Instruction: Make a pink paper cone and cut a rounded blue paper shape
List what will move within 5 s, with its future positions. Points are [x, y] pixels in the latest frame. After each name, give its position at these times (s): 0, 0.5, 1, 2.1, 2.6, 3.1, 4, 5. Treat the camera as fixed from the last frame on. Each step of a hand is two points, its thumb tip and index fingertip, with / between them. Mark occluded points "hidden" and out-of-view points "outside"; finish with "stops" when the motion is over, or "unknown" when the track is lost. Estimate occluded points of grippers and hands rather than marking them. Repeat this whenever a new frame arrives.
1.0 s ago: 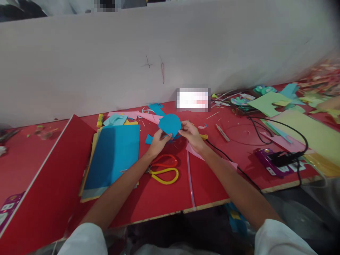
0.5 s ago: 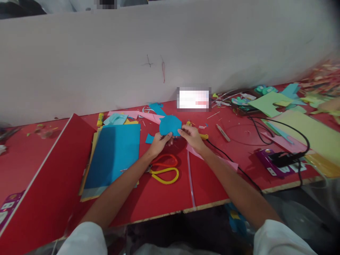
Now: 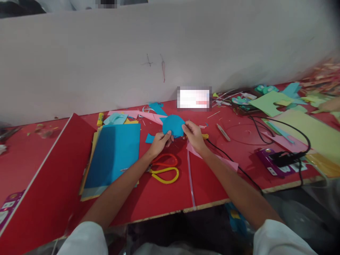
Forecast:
rounded blue paper: [173, 126] [172, 127] [134, 96] [139, 93] [145, 99] [147, 99] [160, 107] [160, 108]
scissors with red and yellow handles: [157, 170] [157, 170] [154, 170] [166, 142] [174, 137] [174, 139] [175, 138] [177, 139]
left hand: [172, 130]/[173, 141] [173, 131]/[170, 142] [144, 103]/[143, 119] [150, 102]/[148, 114] [152, 106]/[151, 116] [153, 107]/[152, 118] [163, 114]/[159, 123] [166, 116]/[163, 127]
right hand: [181, 125]/[183, 131] [180, 127]/[182, 131] [156, 179]/[149, 165] [163, 148]/[167, 152] [179, 136]/[163, 148] [169, 148]/[162, 142] [170, 144]/[165, 144] [171, 143]/[171, 145]

